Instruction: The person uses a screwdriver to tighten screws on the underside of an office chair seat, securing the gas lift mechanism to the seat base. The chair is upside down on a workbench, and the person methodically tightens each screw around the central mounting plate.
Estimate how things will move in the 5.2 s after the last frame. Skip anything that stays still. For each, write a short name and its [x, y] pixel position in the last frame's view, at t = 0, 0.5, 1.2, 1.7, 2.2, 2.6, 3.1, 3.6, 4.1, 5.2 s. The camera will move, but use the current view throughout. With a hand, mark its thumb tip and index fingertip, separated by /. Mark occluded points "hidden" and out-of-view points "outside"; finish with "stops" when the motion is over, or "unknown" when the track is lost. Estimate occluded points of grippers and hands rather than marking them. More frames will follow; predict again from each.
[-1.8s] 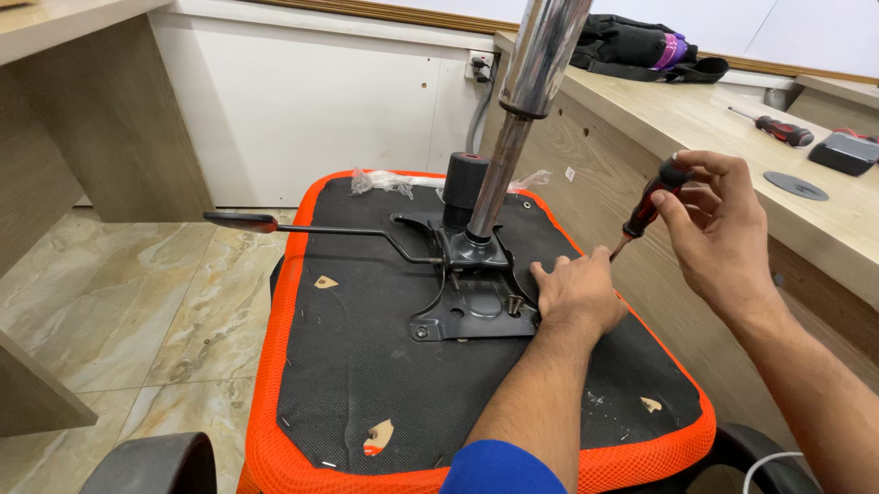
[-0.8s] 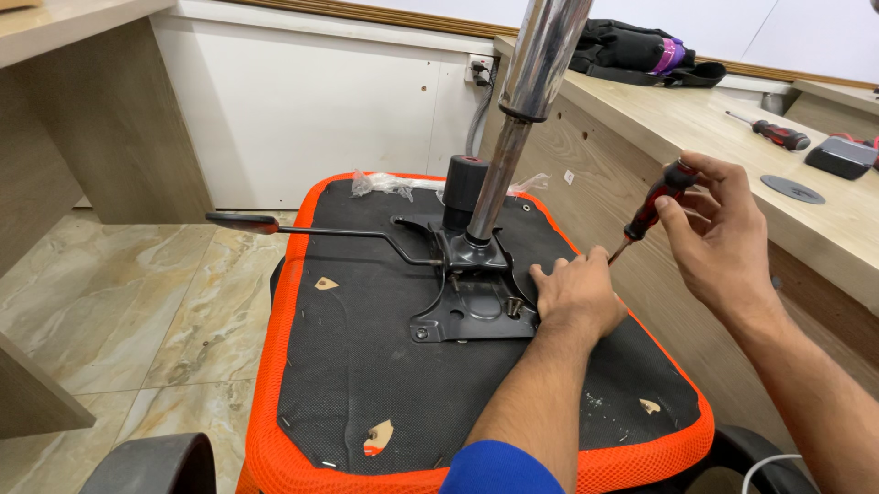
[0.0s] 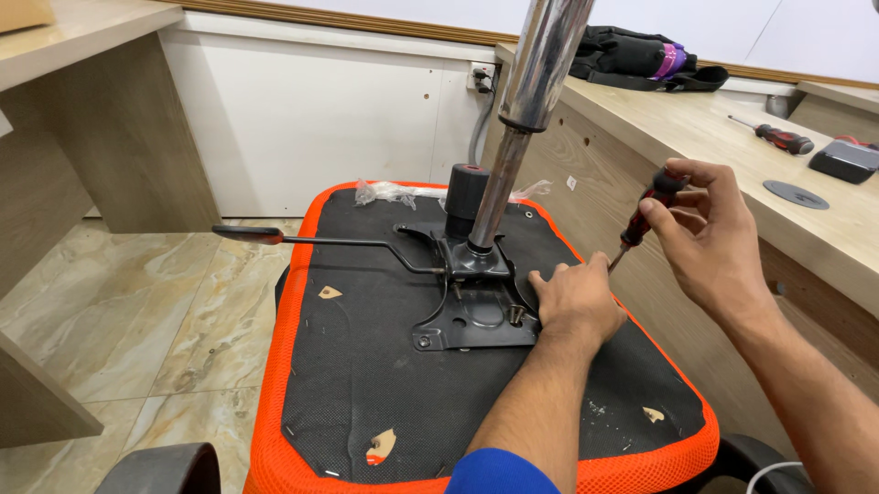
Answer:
right hand: [650, 210]/[673, 172] [666, 209]/[698, 167] [657, 212]/[692, 169] [657, 212]/[689, 174] [655, 209]/[683, 172] [654, 214]/[679, 175] [660, 220]/[701, 180] [659, 215]/[685, 172] [655, 218]/[679, 174] [652, 217]/[681, 179]

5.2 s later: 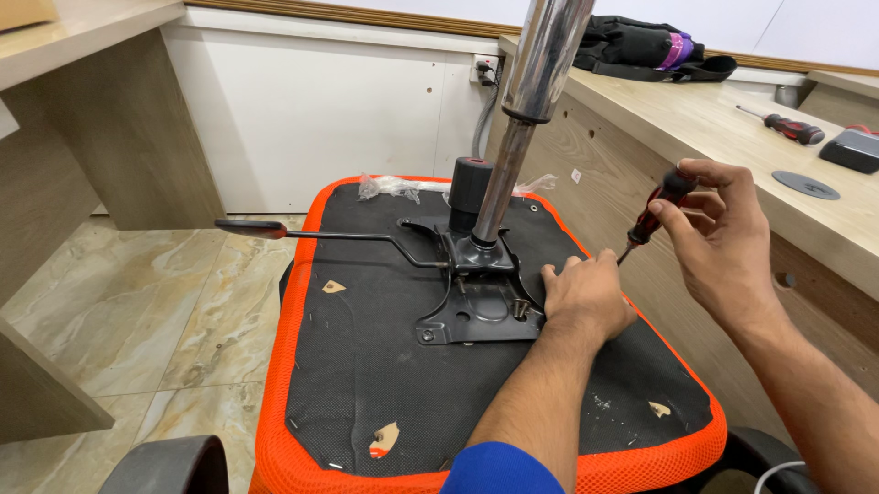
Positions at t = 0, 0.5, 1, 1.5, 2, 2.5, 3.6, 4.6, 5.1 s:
left hand: [623, 305]/[607, 276] [625, 306]/[607, 265] [621, 310]/[605, 274] [612, 305]/[603, 269] [616, 310]/[605, 271] [614, 307]/[603, 260] [599, 300]/[587, 270] [598, 299]/[596, 274] [595, 300]/[594, 275]

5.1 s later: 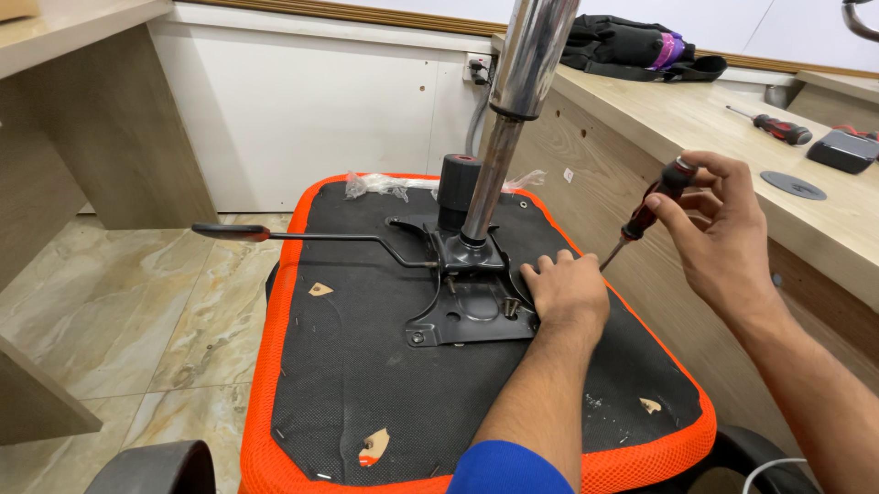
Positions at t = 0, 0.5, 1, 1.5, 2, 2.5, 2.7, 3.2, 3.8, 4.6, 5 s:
left hand: [588, 301]/[587, 275] [591, 290]/[590, 271] [592, 289]/[587, 269] [605, 282]/[581, 259] [591, 291]/[587, 269] [591, 290]/[586, 271] [593, 292]/[586, 271] [593, 291]/[584, 266] stops

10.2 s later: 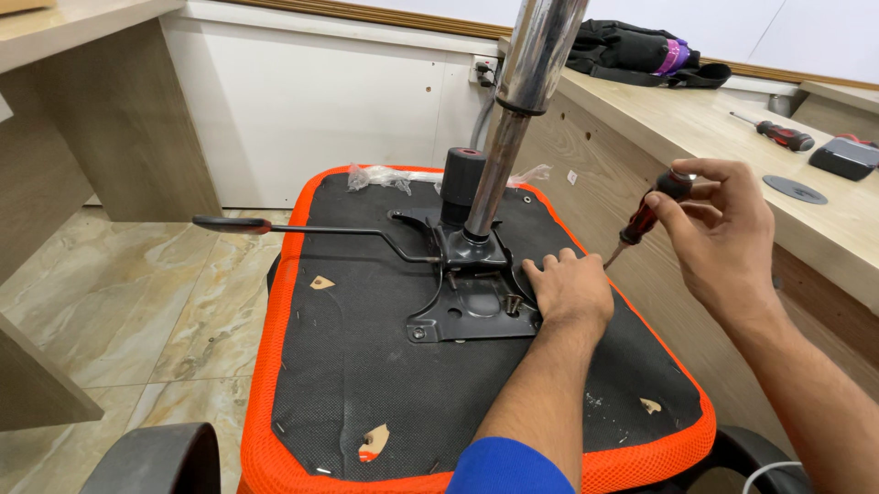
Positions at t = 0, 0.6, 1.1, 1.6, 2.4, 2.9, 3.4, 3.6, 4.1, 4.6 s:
right hand: [656, 201]/[681, 168] [664, 196]/[679, 163] [666, 195]/[685, 165] [663, 198]/[682, 168] [671, 194]/[681, 166] [671, 192]/[676, 170] [661, 194]/[683, 169] [675, 195]/[686, 169] [663, 191]/[675, 163] [670, 187]/[685, 165]

